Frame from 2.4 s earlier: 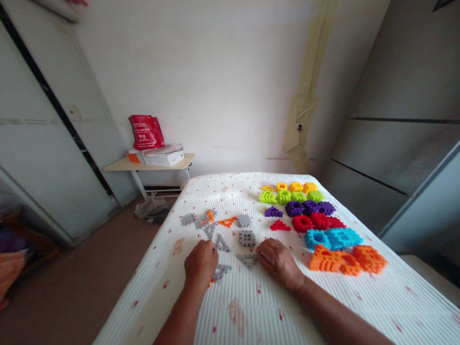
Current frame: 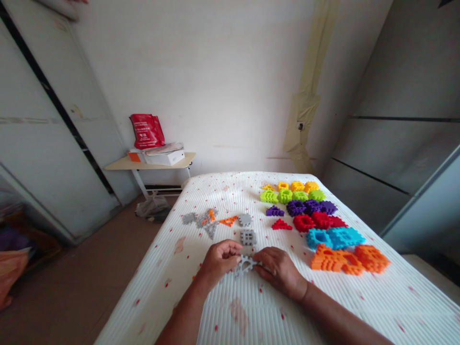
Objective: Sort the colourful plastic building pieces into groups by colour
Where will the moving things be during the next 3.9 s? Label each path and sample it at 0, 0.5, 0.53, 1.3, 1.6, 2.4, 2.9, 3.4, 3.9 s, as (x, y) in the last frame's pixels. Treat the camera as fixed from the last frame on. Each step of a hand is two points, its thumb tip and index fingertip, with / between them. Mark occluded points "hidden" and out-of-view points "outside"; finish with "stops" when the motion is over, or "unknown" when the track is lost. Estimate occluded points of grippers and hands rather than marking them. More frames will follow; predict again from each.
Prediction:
grey triangle piece: (245, 264) (251, 259) (251, 258) (249, 258) (248, 253) (249, 255) (251, 255) (249, 258) (248, 260)
right hand: (255, 265)/(254, 263) (263, 257)/(260, 254) (263, 257)/(260, 253) (258, 260)/(254, 249) (256, 266)/(252, 261) (259, 253)/(255, 249) (262, 248)/(260, 248) (261, 252)/(257, 253) (261, 253)/(256, 257)

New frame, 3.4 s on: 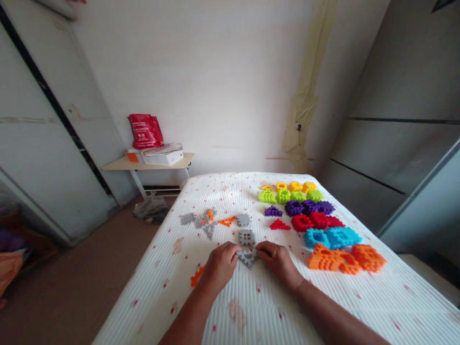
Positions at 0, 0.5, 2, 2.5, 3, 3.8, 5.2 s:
grey triangle piece: hidden hidden hidden (226, 259) (222, 260) (236, 259) (245, 252)
left hand: (233, 255)/(243, 253) (233, 257)/(241, 256) (233, 258)/(244, 257) (227, 262)/(235, 255) (219, 264)/(225, 263) (232, 250)/(229, 249) (240, 254)/(241, 234)

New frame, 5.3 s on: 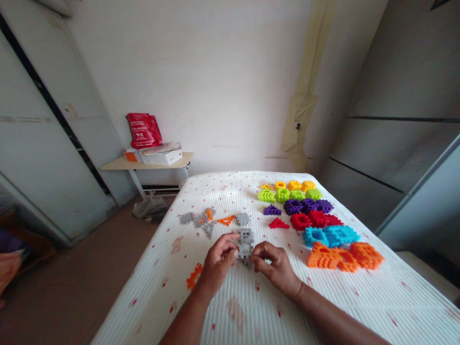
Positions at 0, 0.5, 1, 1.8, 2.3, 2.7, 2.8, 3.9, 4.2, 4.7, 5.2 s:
grey triangle piece: (244, 250) (245, 254) (244, 258) (244, 255) (244, 257) stops
left hand: (238, 250)/(239, 239) (237, 253)/(239, 251) (238, 252)/(239, 252) (236, 250)/(239, 244) (236, 254)/(240, 247) (232, 255)/(242, 248) (231, 256)/(243, 249) (235, 258)/(244, 253) (233, 258)/(243, 253) (233, 257)/(242, 254) (230, 257)/(241, 248)
right hand: (253, 257)/(255, 261) (255, 258)/(253, 258) (254, 257)/(249, 250) (254, 262)/(249, 248) (254, 259)/(248, 252) (252, 259)/(247, 253) (252, 259)/(248, 256) (256, 257)/(249, 255) stops

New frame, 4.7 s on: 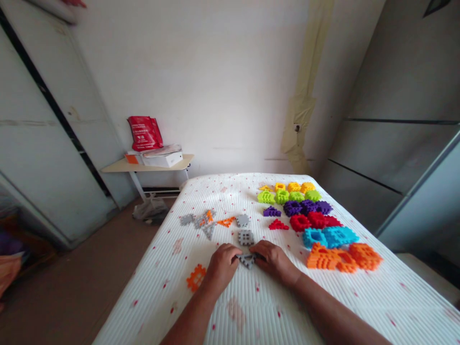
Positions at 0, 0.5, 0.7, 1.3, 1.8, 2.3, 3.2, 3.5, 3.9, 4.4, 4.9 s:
orange square piece: (195, 278) (195, 278) (195, 278) (195, 278) (206, 268) (215, 263) (231, 250) (239, 252) (250, 258) (252, 249) (253, 252)
left hand: (233, 258)/(243, 255) (230, 258)/(241, 249) (215, 249)/(220, 245) (208, 261)/(207, 256) (206, 272)/(209, 260) (217, 249)/(214, 243) (226, 242)/(225, 234) (231, 243)/(230, 242) (243, 250)/(243, 248) (249, 260)/(245, 248) (245, 254)/(240, 242)
right hand: (258, 259)/(249, 255) (259, 260)/(250, 253) (261, 261)/(250, 252) (260, 261)/(250, 253) (259, 262)/(250, 253) (260, 261)/(250, 252) (263, 249)/(256, 243) (258, 253)/(252, 247) (253, 258)/(251, 255) (262, 253)/(256, 253) (254, 269)/(250, 251)

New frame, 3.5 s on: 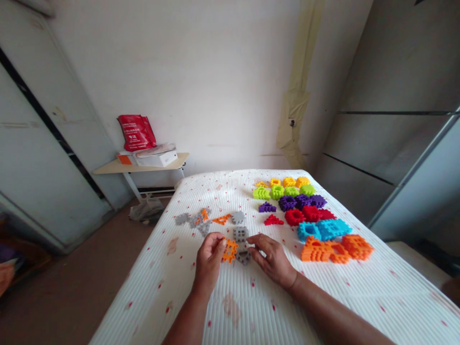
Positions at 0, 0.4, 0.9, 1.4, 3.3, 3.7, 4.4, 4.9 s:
orange square piece: (229, 250) (241, 256) (244, 246) (244, 250) (360, 241) stops
left hand: (225, 241)/(224, 240) (237, 247)/(237, 245) (243, 257)/(239, 245) (238, 251)/(234, 239) (229, 247)/(226, 242) (193, 234)/(193, 232) (206, 219)/(202, 215) (208, 223)/(204, 218)
right hand: (252, 250)/(246, 244) (247, 254)/(245, 251) (255, 249)/(250, 250) (247, 265)/(244, 248) (368, 249)/(355, 236) (362, 243)/(355, 232) (258, 281)/(264, 289) (258, 280)/(263, 288)

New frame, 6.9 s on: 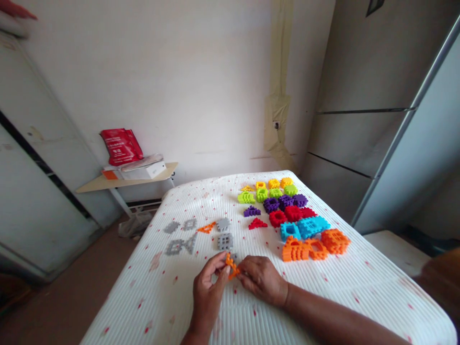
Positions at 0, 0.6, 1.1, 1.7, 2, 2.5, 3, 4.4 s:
orange triangle piece: (232, 265) (241, 266) (241, 266) (241, 266) (240, 261) (241, 262) (241, 263) (240, 267)
left hand: (228, 267)/(226, 253) (233, 269)/(237, 264) (234, 270)/(238, 270) (235, 270)/(238, 271) (232, 266)/(234, 268) (234, 266)/(235, 269) (235, 267)/(236, 270) (234, 267)/(236, 272)
right hand: (240, 276)/(240, 276) (246, 260)/(246, 266) (247, 262)/(245, 266) (247, 261)/(244, 264) (245, 266)/(241, 259) (242, 270)/(238, 258) stops

